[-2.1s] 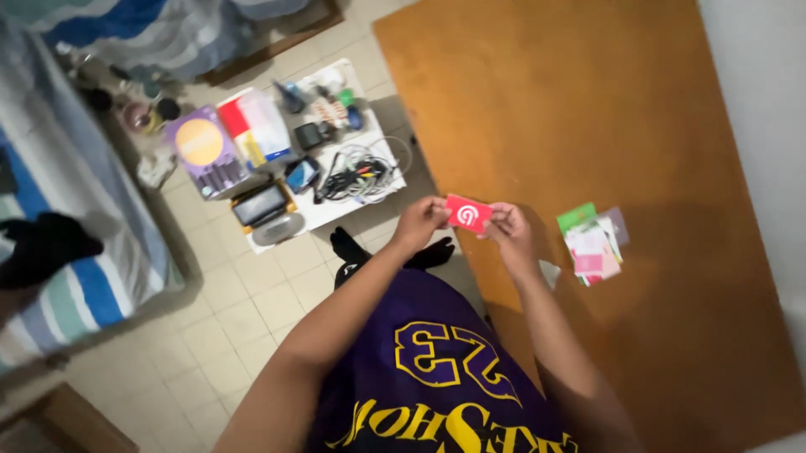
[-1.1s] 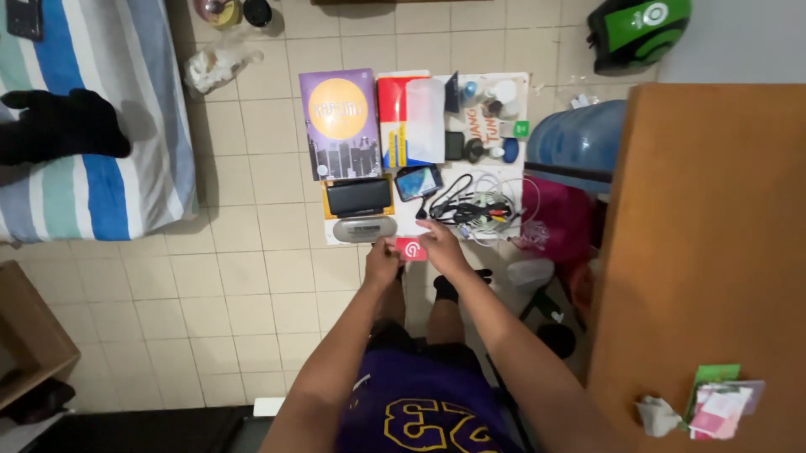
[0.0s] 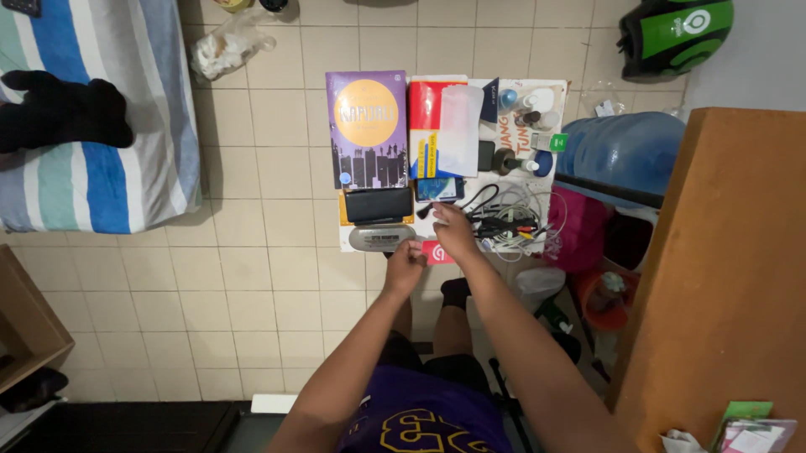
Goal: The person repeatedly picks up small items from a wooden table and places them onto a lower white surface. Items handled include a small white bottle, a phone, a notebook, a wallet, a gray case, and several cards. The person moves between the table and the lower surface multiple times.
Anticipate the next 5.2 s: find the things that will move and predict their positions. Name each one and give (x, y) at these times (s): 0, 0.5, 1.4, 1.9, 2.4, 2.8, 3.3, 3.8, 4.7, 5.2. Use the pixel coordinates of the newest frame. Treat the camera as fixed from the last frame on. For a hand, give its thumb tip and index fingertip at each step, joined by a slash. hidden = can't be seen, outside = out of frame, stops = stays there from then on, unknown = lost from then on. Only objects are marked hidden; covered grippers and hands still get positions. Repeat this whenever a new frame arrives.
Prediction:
red card with white logo: (437, 253) (438, 254) (435, 246) (435, 240) stops
left hand: (424, 255)/(422, 247) (418, 258)/(416, 249) (427, 262)/(414, 241) (421, 260)/(411, 248) (420, 253)/(405, 250) (424, 253)/(411, 248) (434, 223)/(431, 212) (429, 229)/(429, 219) (524, 303)/(528, 290) (709, 415)/(712, 402)
right hand: (436, 225)/(435, 203) (457, 262)/(462, 246) (450, 262)/(455, 236) (450, 258)/(456, 236) (448, 257)/(454, 236) (455, 255)/(461, 231) (450, 253)/(448, 239) (446, 258)/(439, 244) (587, 365)/(585, 337) outside

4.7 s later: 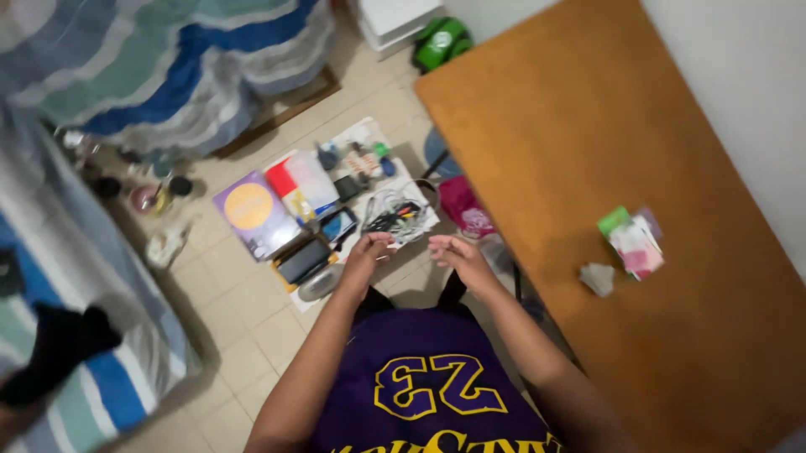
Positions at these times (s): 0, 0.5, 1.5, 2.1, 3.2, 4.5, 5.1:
white and pink card: (633, 253) (633, 253) (632, 248) (623, 235) (389, 269) (352, 258) (352, 258)
left hand: (386, 243)/(388, 236) (527, 231)/(529, 223) (620, 239)/(616, 228) (609, 230)/(603, 220) (377, 285)/(369, 277) (358, 281)/(349, 279) (356, 279)/(347, 278)
right hand: (439, 251)/(431, 238) (589, 259)/(585, 242) (657, 271)/(657, 263) (645, 253)/(652, 240) (410, 268)/(404, 252) (373, 267)/(371, 253) (368, 267)/(364, 252)

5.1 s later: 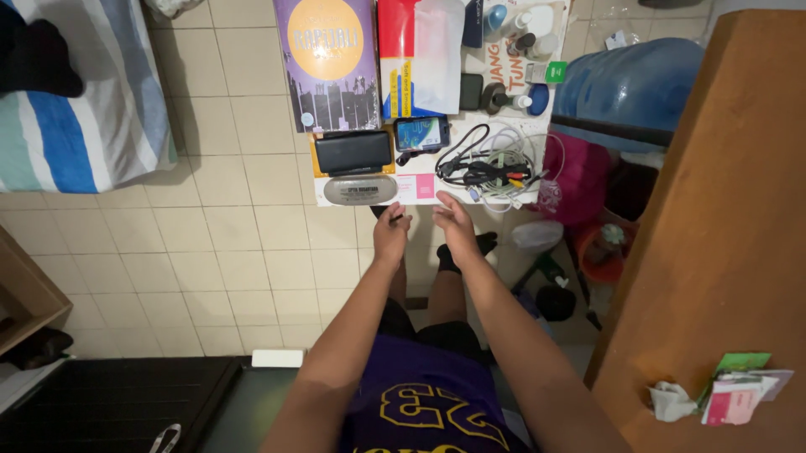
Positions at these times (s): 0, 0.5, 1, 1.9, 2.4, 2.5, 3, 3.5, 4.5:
pale pink card with magenta stripe: (730, 406) (730, 406) (730, 406) (726, 398) (705, 381) (709, 384) (750, 411) (751, 394) (450, 238)
left hand: (409, 217)/(398, 204) (432, 257)/(434, 240) (675, 373)/(680, 351) (750, 411)/(754, 402) (716, 390)/(722, 376) (725, 397)/(731, 381) (766, 424)/(778, 411) (754, 418)/(758, 392) (428, 260)/(424, 241)
right hand: (434, 216)/(440, 192) (505, 280)/(499, 255) (699, 404)/(707, 375) outside (741, 451)/(744, 433) (742, 450)/(745, 433) outside outside (476, 257)/(475, 241)

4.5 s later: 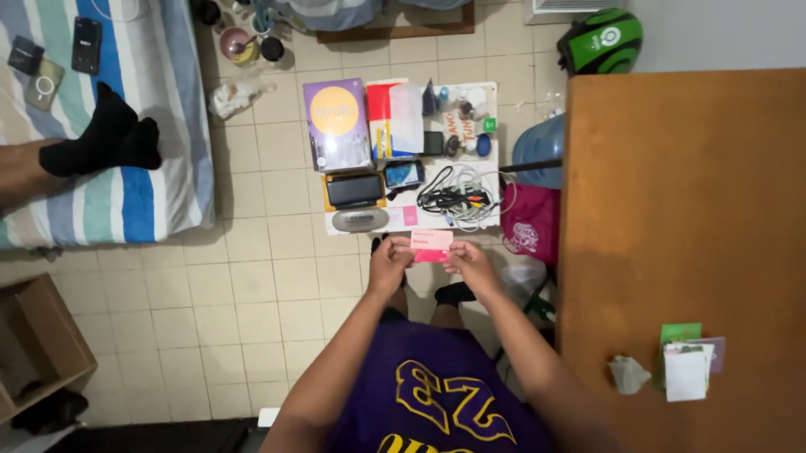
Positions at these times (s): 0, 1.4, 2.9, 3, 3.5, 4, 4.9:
pale pink card with magenta stripe: (431, 245) (375, 219) (399, 216) stops
left hand: (413, 254)/(410, 242) (362, 222)/(357, 230) (392, 237)/(382, 226) (392, 237)/(383, 226) (399, 243)/(400, 233) (479, 247)/(486, 233) (680, 358)/(689, 354)
right hand: (450, 255)/(449, 246) (390, 224)/(391, 218) (414, 231)/(417, 218) (411, 233)/(416, 217) (430, 247)/(428, 234) (521, 282)/(518, 256) (712, 417)/(715, 402)

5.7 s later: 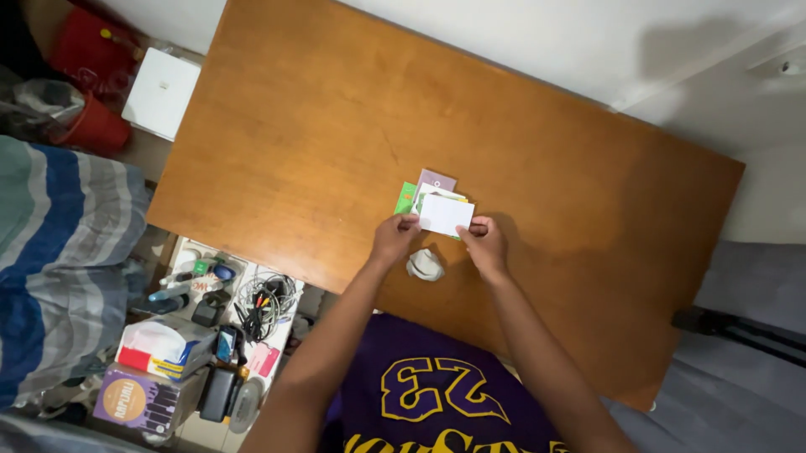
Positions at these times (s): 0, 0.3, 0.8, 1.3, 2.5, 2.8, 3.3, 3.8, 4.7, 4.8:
plain white card: (446, 215) (451, 217) (392, 229) (278, 287) (262, 378) (270, 369) (265, 363) (254, 364) stops
left hand: (418, 228)/(417, 220) (420, 229)/(417, 221) (374, 246)/(366, 231) (263, 315)/(254, 305) (263, 400)/(259, 396) (266, 393)/(265, 390) (267, 387)/(267, 384) (263, 390)/(266, 387) (185, 396)/(191, 382) (189, 377)/(194, 363)
right hand: (457, 229)/(473, 222) (468, 229)/(472, 225) (411, 239)/(413, 230) (299, 285)/(295, 273) (273, 372)/(274, 361) (284, 362)/(284, 354) (277, 353)/(277, 347) (268, 360)/(267, 348) (231, 363)/(224, 352) (237, 349)/(231, 336)

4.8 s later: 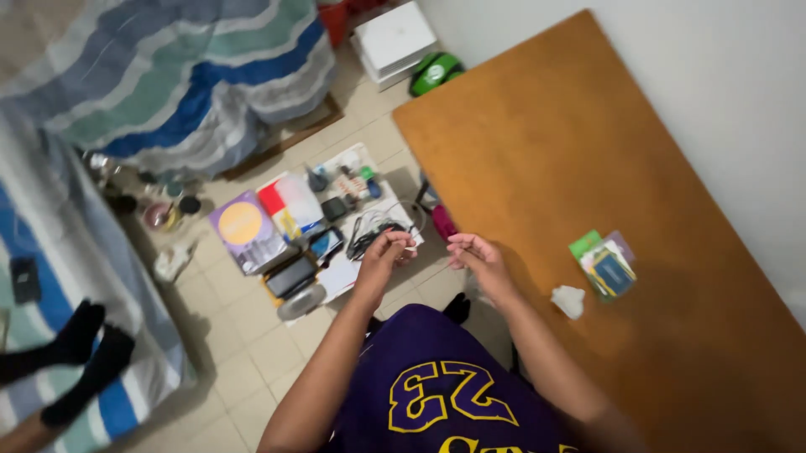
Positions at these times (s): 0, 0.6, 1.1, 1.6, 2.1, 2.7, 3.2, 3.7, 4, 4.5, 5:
blue card: (612, 273) (612, 273) (612, 273) (612, 273) (637, 279) (563, 247) (444, 248) (374, 272) (354, 288) (342, 281) (335, 278)
left hand: (403, 243)/(408, 236) (571, 241)/(575, 235) (591, 263)/(593, 256) (588, 267)/(588, 260) (603, 264)/(598, 258) (548, 244)/(544, 237) (427, 255)/(423, 246) (357, 287)/(352, 277) (344, 305)/(340, 297) (329, 295)/(330, 294) (331, 295)/(325, 292)
right hand: (456, 250)/(451, 237) (622, 276)/(620, 263) (634, 297)/(634, 292) (620, 285)/(626, 288) (643, 292)/(640, 294) (577, 261)/(576, 255) (467, 251)/(468, 244) (394, 270)/(394, 263) (371, 284)/(371, 278) (359, 280)/(358, 275) (351, 279)/(350, 270)

